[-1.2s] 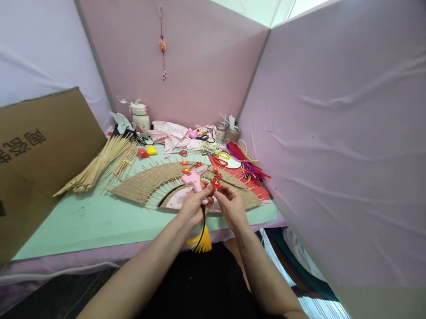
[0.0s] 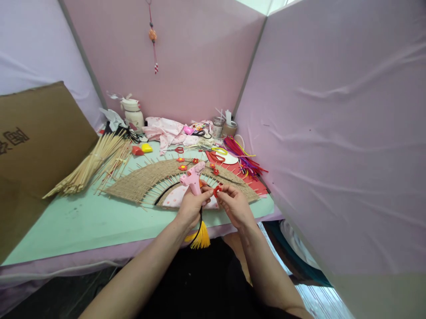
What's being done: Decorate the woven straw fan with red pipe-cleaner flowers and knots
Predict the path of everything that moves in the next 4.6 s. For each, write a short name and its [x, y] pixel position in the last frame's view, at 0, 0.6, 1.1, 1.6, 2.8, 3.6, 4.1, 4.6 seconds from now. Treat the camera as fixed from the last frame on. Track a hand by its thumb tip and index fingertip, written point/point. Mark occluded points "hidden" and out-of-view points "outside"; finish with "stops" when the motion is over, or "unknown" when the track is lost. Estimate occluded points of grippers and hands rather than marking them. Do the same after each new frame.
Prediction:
pink hot glue gun: [193, 178] [196, 180] [197, 179] [196, 180] [208, 195] stops
red pipe-cleaner flower: [217, 191] [216, 189] [218, 192] [218, 195] [241, 186] [242, 187] stops
left hand: [216, 189]/[207, 184] [214, 190]/[211, 190] [217, 193]/[211, 188] [218, 194]/[211, 189] [218, 202]/[210, 215] [218, 201]/[210, 216] [218, 201]/[210, 217] [215, 200]/[211, 210]
right hand: [217, 192]/[218, 192] [216, 190]/[219, 190] [217, 196]/[215, 191] [217, 197]/[218, 194] [241, 185]/[241, 180] [242, 185]/[242, 179] [242, 186]/[241, 180] [246, 186]/[251, 180]

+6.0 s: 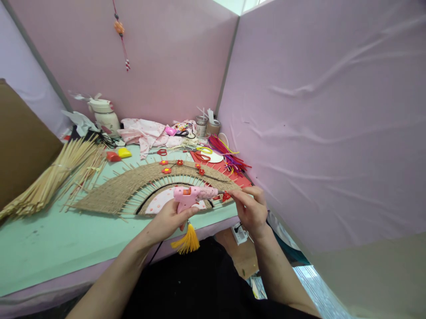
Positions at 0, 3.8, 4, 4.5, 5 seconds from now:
pink hot glue gun: [189, 197] [71, 236] stops
red pipe-cleaner flower: [226, 196] [217, 177] stops
left hand: [200, 207]/[188, 221] [209, 184]/[213, 181] [212, 178]/[216, 174] [215, 178]/[218, 177] [216, 180]/[217, 180]
right hand: [235, 195]/[230, 191] [219, 178]/[223, 177] stops

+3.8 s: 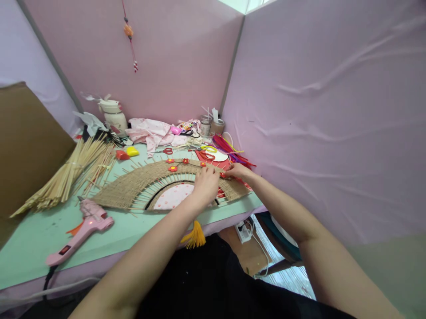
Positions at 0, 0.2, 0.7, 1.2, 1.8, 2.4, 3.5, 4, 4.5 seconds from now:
right hand: [224, 177]/[228, 176] [225, 176]/[227, 176] [226, 177]/[227, 176] [224, 178]/[227, 178] [228, 174]/[224, 172] [228, 179]/[223, 177] [230, 174]/[222, 168] [224, 174]/[220, 171] [224, 177]/[224, 173]

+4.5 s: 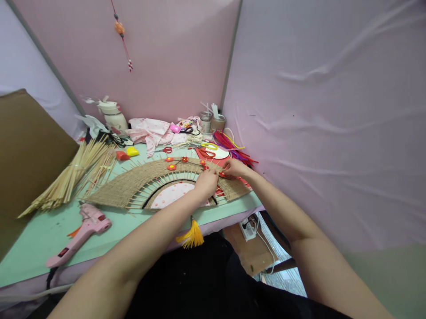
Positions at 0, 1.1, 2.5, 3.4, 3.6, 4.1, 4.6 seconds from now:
pink hot glue gun: [86, 229] [86, 229] [86, 229] [86, 229] [86, 229] [86, 229] [56, 249]
left hand: [217, 180]/[217, 183] [219, 180]/[222, 178] [215, 179]/[219, 178] [213, 176]/[215, 172] [205, 185]/[206, 178] [59, 251]/[44, 244] [58, 256]/[51, 249]
right hand: [224, 175]/[224, 170] [225, 174]/[225, 169] [232, 174]/[227, 173] [233, 175]/[228, 170] [233, 178]/[232, 174] [248, 193]/[251, 187] [232, 199]/[236, 192]

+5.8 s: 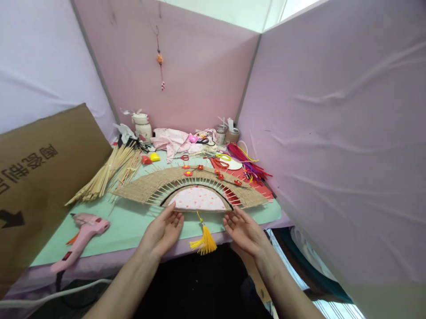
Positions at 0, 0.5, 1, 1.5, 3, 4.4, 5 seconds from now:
woven straw fan: [193, 179] [196, 174] [202, 141] [200, 141] [200, 142] [197, 157] [190, 180]
left hand: [175, 205]/[176, 204] [182, 207]/[182, 197] [194, 173]/[192, 164] [196, 169]/[193, 165] [195, 170]/[193, 165] [187, 179]/[186, 172] [181, 204]/[182, 201]
right hand: [233, 205]/[234, 209] [234, 210]/[237, 201] [233, 186]/[238, 177] [245, 176]/[236, 167] [262, 152]/[285, 131] [265, 179]/[264, 174] [254, 191]/[249, 194]

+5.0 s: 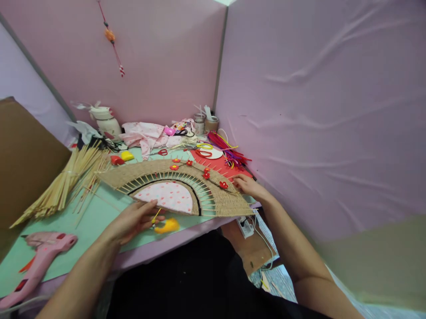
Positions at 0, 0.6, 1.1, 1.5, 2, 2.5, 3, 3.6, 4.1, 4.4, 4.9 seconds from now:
left hand: [159, 203]/[161, 200] [212, 189]/[215, 186] [218, 185]/[222, 186] [218, 187]/[221, 187] [220, 190]/[221, 189] [218, 191]/[219, 190] [218, 191]/[219, 191] [208, 188]/[214, 188] [140, 201]/[138, 198] [141, 202]/[125, 200] [154, 202]/[145, 192]
right hand: [234, 178]/[230, 181] [234, 184]/[231, 183] [229, 190]/[224, 189] [228, 190]/[223, 188] [225, 194]/[221, 191] [224, 193]/[221, 192] [224, 193]/[221, 192] [243, 190]/[239, 188] [244, 191]/[244, 198] [237, 192]/[237, 197] [234, 194]/[233, 191]

